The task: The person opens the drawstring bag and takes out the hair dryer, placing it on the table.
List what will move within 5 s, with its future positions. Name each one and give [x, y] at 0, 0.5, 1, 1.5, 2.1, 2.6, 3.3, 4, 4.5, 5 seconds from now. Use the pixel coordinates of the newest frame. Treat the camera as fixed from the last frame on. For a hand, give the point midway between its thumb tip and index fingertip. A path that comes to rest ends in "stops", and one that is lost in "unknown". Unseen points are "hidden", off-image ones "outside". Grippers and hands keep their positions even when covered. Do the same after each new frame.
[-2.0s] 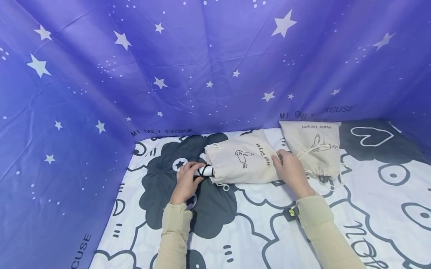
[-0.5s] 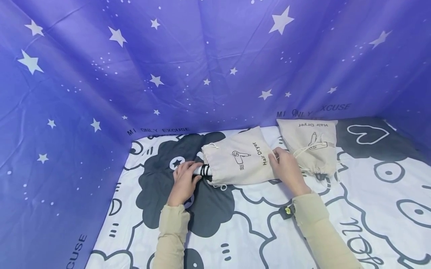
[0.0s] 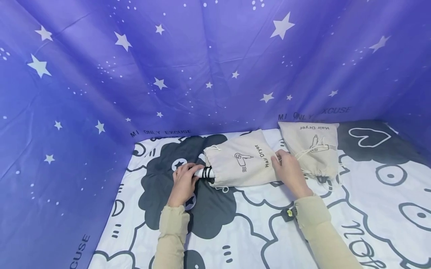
white hair dryer with black cord: [207, 173] [204, 174] [201, 176] [202, 176] [200, 177] [192, 179] [189, 179] [178, 175] [178, 175] [174, 172]
left hand: [205, 172] [197, 173] [200, 174] [207, 176] [202, 176] [192, 179] [189, 180] [176, 179] [162, 185] [162, 188]

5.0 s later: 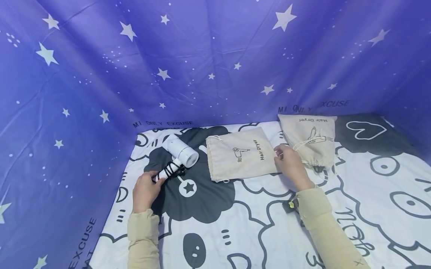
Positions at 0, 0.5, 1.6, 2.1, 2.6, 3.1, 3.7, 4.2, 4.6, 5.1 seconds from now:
beige drawstring bag: [240, 154] [239, 154] [240, 154] [240, 154] [240, 154] [232, 159] [230, 162] stops
left hand: [165, 176] [168, 179] [209, 158] [217, 161] [215, 165] [209, 176] [202, 163] [202, 161] [202, 166] [198, 173]
right hand: [282, 154] [281, 154] [285, 165] [285, 170] [284, 169] [278, 162] [269, 172] [269, 169] [269, 163] [266, 155]

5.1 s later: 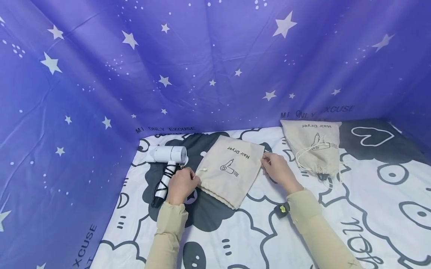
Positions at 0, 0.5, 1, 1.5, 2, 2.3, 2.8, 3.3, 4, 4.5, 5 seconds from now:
beige drawstring bag: [230, 170] [229, 171] [223, 172] [212, 170] stops
left hand: [199, 180] [202, 179] [195, 188] [186, 193] [187, 185] [201, 180] [229, 172] [254, 167] [287, 168] [304, 166] [311, 170]
right hand: [268, 162] [263, 173] [258, 168] [246, 160] [247, 156] [261, 155] [288, 151] [314, 147] [347, 156] [349, 163] [344, 164]

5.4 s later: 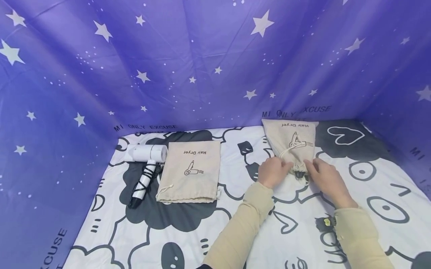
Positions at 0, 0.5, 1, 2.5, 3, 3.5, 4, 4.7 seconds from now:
beige drawstring bag: [293, 144] [293, 144] [290, 144] [259, 152] [253, 152] stops
left hand: [294, 169] [295, 166] [291, 167] [264, 179] [257, 182] [253, 182] [256, 180] [259, 181]
right hand: [315, 166] [313, 165] [311, 165] [284, 171] [277, 172] [274, 174] [273, 185] [274, 184]

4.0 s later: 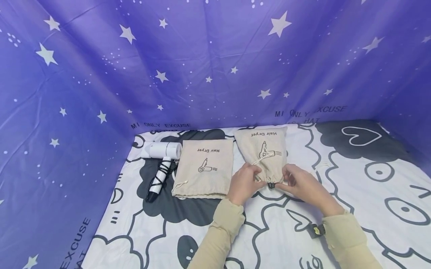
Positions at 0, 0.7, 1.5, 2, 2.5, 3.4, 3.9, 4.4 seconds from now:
right hand: [286, 184] [288, 182] [292, 181] [294, 181] [286, 183] [296, 180] [294, 178] [294, 177]

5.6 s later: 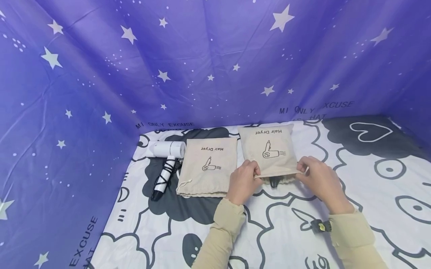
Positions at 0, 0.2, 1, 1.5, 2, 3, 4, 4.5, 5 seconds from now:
left hand: [263, 179] [259, 179] [257, 178] [258, 161] [253, 156] [252, 159] [236, 147] [239, 148] [239, 150]
right hand: [306, 173] [309, 173] [311, 171] [310, 176] [308, 175] [316, 162] [316, 174] [312, 175] [312, 173]

